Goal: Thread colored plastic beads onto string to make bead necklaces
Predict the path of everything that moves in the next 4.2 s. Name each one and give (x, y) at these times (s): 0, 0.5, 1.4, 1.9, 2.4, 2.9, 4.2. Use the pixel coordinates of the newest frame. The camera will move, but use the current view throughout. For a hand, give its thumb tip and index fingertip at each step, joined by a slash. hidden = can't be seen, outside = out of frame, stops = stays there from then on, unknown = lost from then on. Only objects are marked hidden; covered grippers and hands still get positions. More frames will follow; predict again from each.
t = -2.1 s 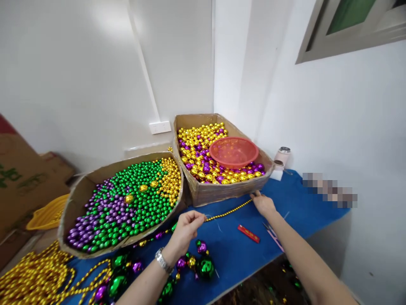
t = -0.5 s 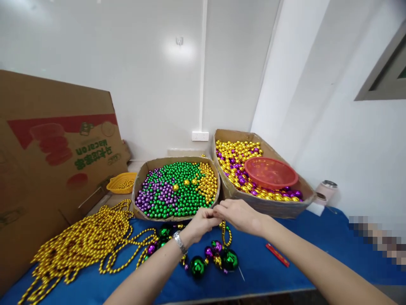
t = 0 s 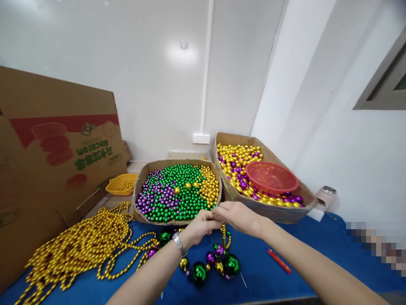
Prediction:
green, purple and gold bead necklace: (209, 258) (207, 264) (212, 275) (208, 292) (209, 279) (207, 271) (205, 269)
thin white string: hidden (227, 220) (251, 174) (233, 207) (232, 222) (232, 235) (236, 248)
left hand: (225, 224)/(224, 228) (222, 221)/(219, 227) (241, 193)/(238, 201) (235, 242)/(234, 246) (239, 235)/(235, 241) (231, 231)/(230, 238) (228, 241)/(230, 242)
right hand: (219, 218)/(217, 220) (233, 220)/(234, 230) (258, 134)/(265, 143) (232, 151)/(228, 163) (201, 216)/(204, 218) (233, 234)/(233, 241) (241, 249)/(243, 257)

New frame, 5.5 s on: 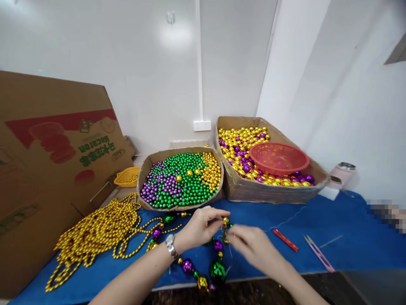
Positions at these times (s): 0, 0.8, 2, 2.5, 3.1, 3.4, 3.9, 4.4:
green, purple and gold bead necklace: (203, 257) (201, 253) (199, 257) (200, 256) (207, 241) (194, 217) (180, 190) (195, 231)
thin white string: (230, 227) (222, 222) (226, 221) (224, 208) (229, 178) (229, 123) (204, 18) (206, 116)
left hand: (224, 222)/(231, 215) (210, 219)/(210, 221) (200, 210)/(199, 220) (213, 198)/(214, 206) (216, 153)/(211, 164) (204, 78)/(207, 99) outside (166, 65)/(161, 83)
right hand: (228, 233)/(229, 240) (228, 224)/(228, 232) (242, 202)/(244, 208) (230, 209)/(224, 205) (233, 178)/(244, 185) (236, 125)/(256, 131) (247, 7)/(288, 59) (214, 121)/(236, 129)

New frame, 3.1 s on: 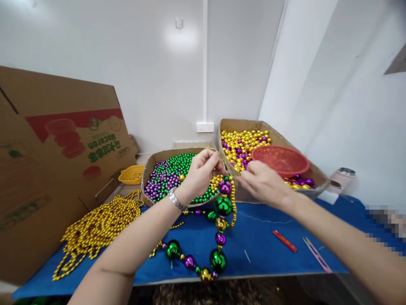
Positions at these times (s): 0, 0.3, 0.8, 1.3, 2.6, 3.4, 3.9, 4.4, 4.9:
green, purple and gold bead necklace: (213, 233) (202, 210) (192, 183) (204, 221) (224, 253) (221, 254) (223, 257) (215, 253) (210, 242)
thin white string: (233, 176) (236, 126) (223, 39) (217, 118) (237, 203) (262, 213) (256, 214) (246, 212) (243, 222)
left hand: (223, 152)/(218, 162) (216, 85)/(218, 103) outside (186, 74)/(181, 89) (226, 172)/(221, 182) (224, 198)/(218, 204) (217, 192)/(213, 199) (222, 187)/(217, 195) (218, 151)/(214, 159)
right hand: (237, 177)/(247, 184) (243, 128)/(260, 134) (261, 35)/(292, 73) (223, 123)/(242, 131) (234, 205)/(236, 214) (225, 202)/(221, 191) (226, 231)/(219, 230) (233, 242)/(222, 232) (207, 268)/(202, 279)

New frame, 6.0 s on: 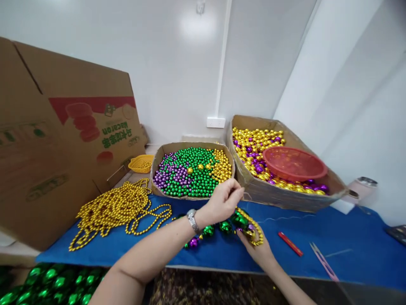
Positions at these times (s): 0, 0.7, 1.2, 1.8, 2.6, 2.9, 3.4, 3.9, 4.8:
green, purple and gold bead necklace: (227, 227) (231, 229) (221, 229) (220, 226) (220, 228) (221, 228) (219, 227) (219, 227) (222, 226)
left hand: (243, 190)/(241, 197) (233, 211)/(231, 218) (217, 205)/(215, 213) (218, 206)/(217, 208) (211, 212)/(219, 216) (218, 216)/(224, 213) (197, 200)/(196, 210) (198, 203)/(198, 212) (218, 204)/(219, 210)
right hand: (240, 230)/(239, 216) (237, 209)/(231, 210) (236, 201)/(234, 204) (223, 204)/(221, 211) (220, 209)/(225, 218) (219, 208)/(223, 218) (241, 201)/(238, 210) (237, 208)/(239, 219) (227, 207)/(222, 204)

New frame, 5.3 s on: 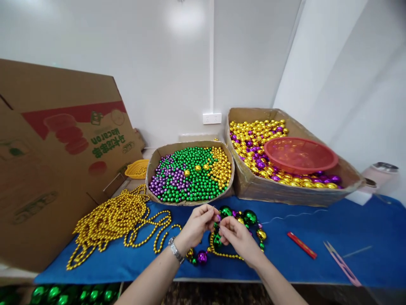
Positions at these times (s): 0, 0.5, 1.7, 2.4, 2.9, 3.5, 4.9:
green, purple and gold bead necklace: (219, 237) (220, 238) (221, 237) (225, 238) (234, 237) (239, 234) (233, 233)
thin white string: (275, 219) (275, 220) (273, 220) (275, 219) (250, 204) (277, 218) (270, 216)
left hand: (216, 209)/(218, 214) (217, 213)/(218, 220) (203, 216)/(199, 223) (229, 220)/(234, 217) (242, 234)/(247, 215) (238, 227)/(244, 220) (237, 232)/(241, 213)
right hand: (221, 224)/(220, 228) (217, 219)/(216, 225) (242, 210)/(242, 219) (230, 210)/(229, 219) (257, 186)/(252, 192) (319, 238)/(319, 234) (306, 231)/(303, 234)

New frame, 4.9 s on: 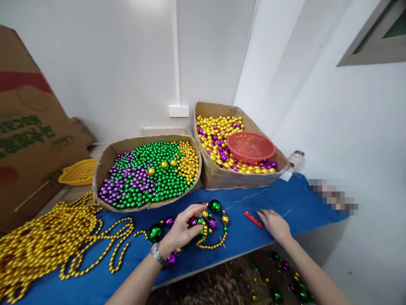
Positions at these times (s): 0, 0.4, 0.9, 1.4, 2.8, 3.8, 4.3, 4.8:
green, purple and gold bead necklace: (200, 227) (203, 226) (201, 228) (199, 229) (190, 228) hidden hidden hidden
red lighter: (253, 219) (245, 214) (216, 216) (210, 214) hidden (253, 228) stops
thin white string: (232, 204) (236, 203) (236, 203) (235, 202) hidden (228, 255) (235, 238) (240, 226)
left hand: (204, 225)/(208, 206) (206, 225)/(210, 206) (208, 227)/(211, 206) (208, 228)/(210, 204) (235, 137)/(227, 66) (280, 123)/(247, 70) unknown
right hand: (257, 209)/(255, 211) (243, 214)/(241, 213) (214, 217)/(216, 225) (210, 212)/(213, 220) (221, 209)/(220, 190) unknown

